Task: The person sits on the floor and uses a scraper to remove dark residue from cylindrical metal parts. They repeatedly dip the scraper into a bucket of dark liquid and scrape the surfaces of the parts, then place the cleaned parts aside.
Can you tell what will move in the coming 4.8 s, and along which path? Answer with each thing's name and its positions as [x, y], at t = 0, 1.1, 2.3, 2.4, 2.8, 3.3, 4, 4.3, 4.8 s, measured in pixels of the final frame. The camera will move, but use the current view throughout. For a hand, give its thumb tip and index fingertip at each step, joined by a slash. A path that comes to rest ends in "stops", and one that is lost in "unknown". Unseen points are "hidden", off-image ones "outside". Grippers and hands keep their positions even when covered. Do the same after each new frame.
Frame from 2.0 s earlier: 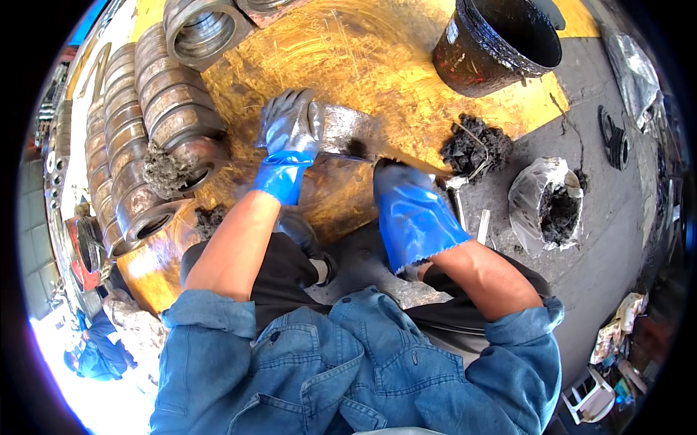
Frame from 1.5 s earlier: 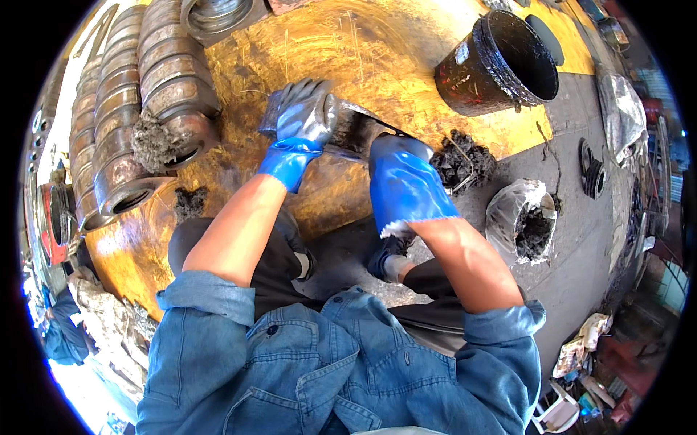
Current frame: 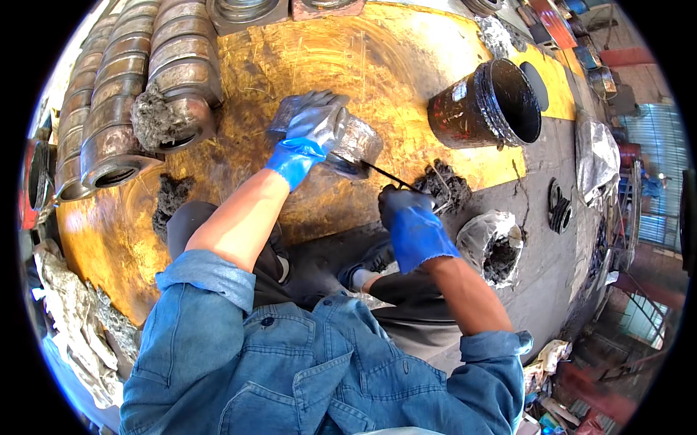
flat metal scraper trowel with handle: [396, 183] [366, 198] [379, 193] [380, 188] [380, 161] [380, 162] [376, 135] [376, 132] [362, 141]
left hand: [343, 109]/[347, 98] [346, 110]/[349, 99] [335, 108]/[338, 98] [334, 107]/[337, 97] [337, 109]/[340, 99] [338, 109]/[341, 98] [334, 108]/[337, 96] [338, 110]/[342, 96] [289, 38]/[303, 28]
right hand: [386, 198]/[390, 195] [352, 203]/[358, 194] [364, 208]/[365, 203] [365, 212]/[365, 205] [371, 186]/[386, 188] [378, 186]/[394, 187] [371, 160]/[382, 164] [370, 159]/[377, 164] [367, 145]/[371, 143]

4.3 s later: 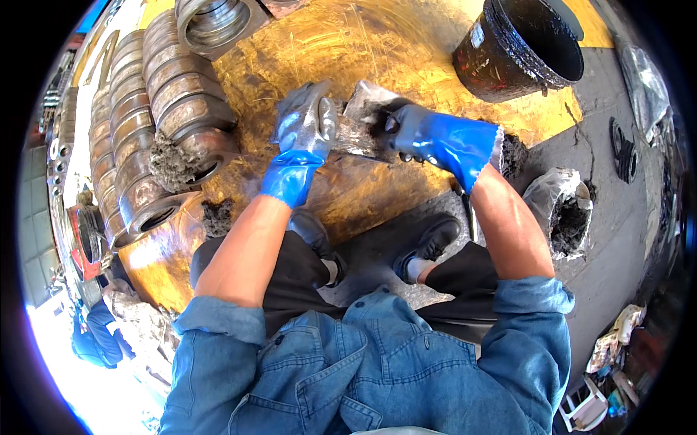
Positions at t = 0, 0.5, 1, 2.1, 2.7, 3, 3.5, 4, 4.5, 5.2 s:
flat metal scraper trowel with handle: [379, 111] [370, 124] [352, 92] [360, 109] [367, 112] [413, 117] [368, 109] [429, 125] [374, 108] [292, 183]
left hand: [325, 102]/[324, 84] [220, 63]/[239, 40] [145, 83]/[173, 51] [129, 102]/[149, 64] [125, 102]/[146, 63] [129, 95]/[151, 55] [128, 95]/[150, 54] [127, 97]/[148, 57] [129, 95]/[151, 55] [124, 108]/[148, 68]
right hand: [380, 144]/[392, 146] [376, 127]/[382, 123] [364, 127]/[375, 117] [383, 138]/[397, 132] [391, 137]/[408, 133] [427, 140]/[442, 138] [382, 130]/[399, 121] [442, 150]/[452, 146] [393, 128]/[406, 122] [283, 173]/[290, 189]

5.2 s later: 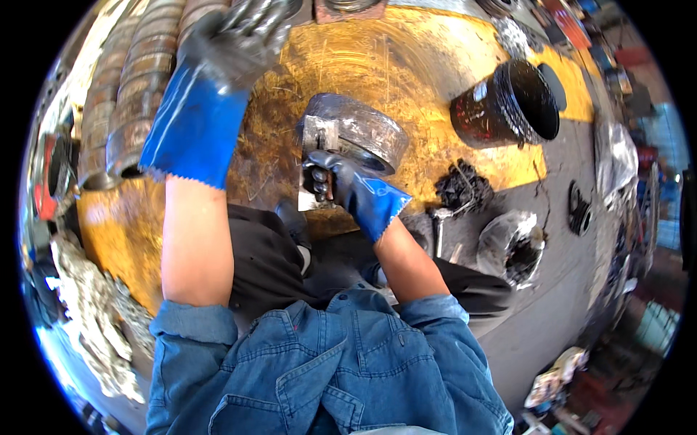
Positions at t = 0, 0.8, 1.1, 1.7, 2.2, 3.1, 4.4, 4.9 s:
flat metal scraper trowel with handle: [318, 163] [364, 180] [358, 174] [392, 186] [404, 161] [389, 137] [366, 98] [350, 102]
left hand: [224, 20]/[258, 3] [242, 12]/[275, 1] [269, 10]/[293, 7] [283, 9]/[303, 6] [248, 4]/outside [213, 15]/outside [183, 43]/[207, 14] [189, 31]/[212, 3]
right hand: [311, 153]/[314, 168] [364, 169]/[358, 179] [368, 172]/[360, 180] [396, 175]/[394, 184] [403, 148]/[401, 158] [374, 121]/[373, 131] [354, 106]/[367, 110] [349, 113]/[359, 116]

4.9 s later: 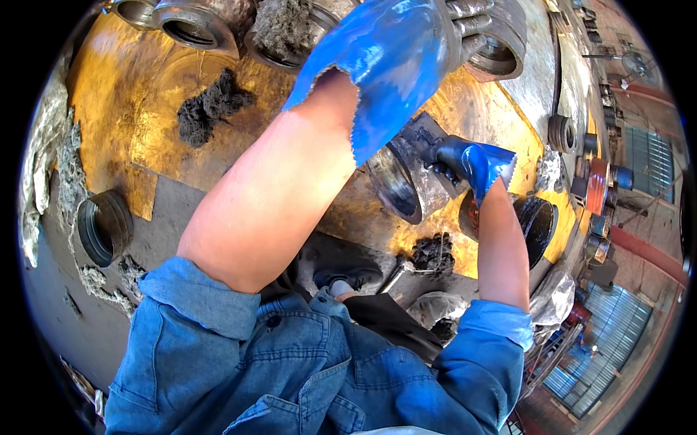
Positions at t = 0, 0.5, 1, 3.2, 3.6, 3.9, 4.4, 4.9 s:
flat metal scraper trowel with handle: [435, 152] [420, 134] [422, 141] [441, 138] [441, 141] [441, 145] [442, 153] [449, 162]
left hand: outside outside outside [455, 5]/[488, 12] [448, 7]/[482, 14] [447, 8]/[480, 14] [446, 11]/[480, 17] [450, 15]/[482, 22]
right hand: [427, 160]/[431, 168] [428, 142]/[433, 148] [414, 104]/[421, 108] [438, 160]/[439, 158] [435, 167]/[436, 163] [438, 175]/[436, 170] [445, 184]/[440, 178] [448, 193]/[444, 188]

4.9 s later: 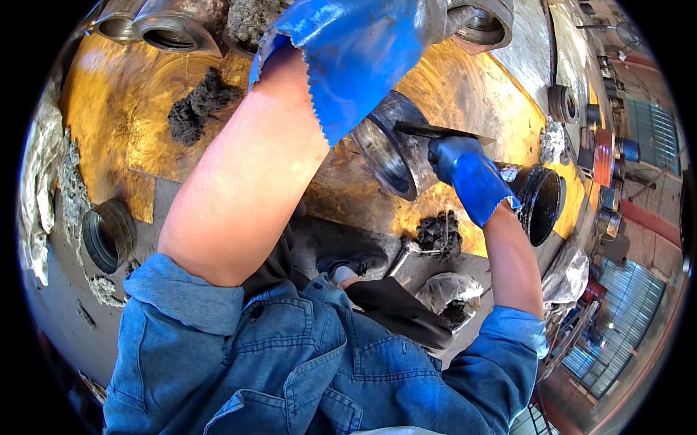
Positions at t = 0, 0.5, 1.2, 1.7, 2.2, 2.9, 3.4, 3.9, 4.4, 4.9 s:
flat metal scraper trowel with handle: [441, 133] [446, 147] [439, 121] [444, 156] [405, 197] [373, 205] [347, 193] [368, 188] [380, 190] [380, 208]
left hand: outside outside outside outside outside/[449, 7] [430, 135]/[437, 125] [428, 130]/[436, 124] [427, 133]/[437, 128] [430, 135]/[438, 129] [433, 136]/[439, 128]
right hand: [443, 165]/[438, 160] [444, 177]/[443, 173] [434, 152]/[433, 145] [442, 183]/[438, 178] [387, 200]/[389, 206] [362, 196]/[364, 198] [343, 187]/[343, 185] [355, 188]/[356, 183] [366, 192]/[368, 188] [383, 198]/[383, 197]

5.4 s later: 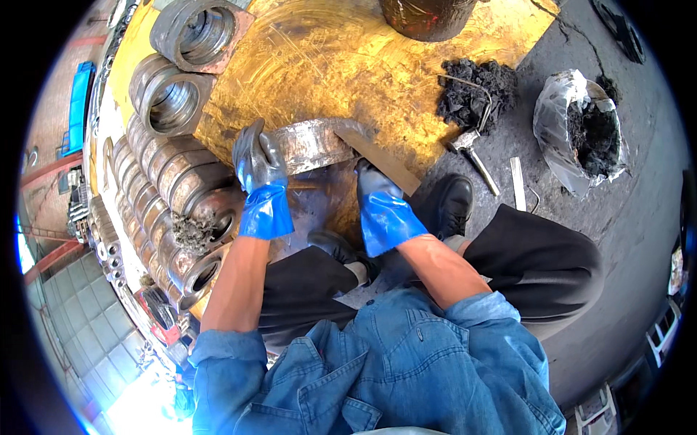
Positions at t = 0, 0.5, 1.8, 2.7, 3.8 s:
flat metal scraper trowel with handle: [378, 162] [366, 177] [381, 165] [332, 197] [398, 174]
right hand: [371, 164]/[375, 162] [344, 189]/[348, 183] [362, 180]/[365, 173] [323, 245]/[320, 231] [383, 187]/[387, 178]

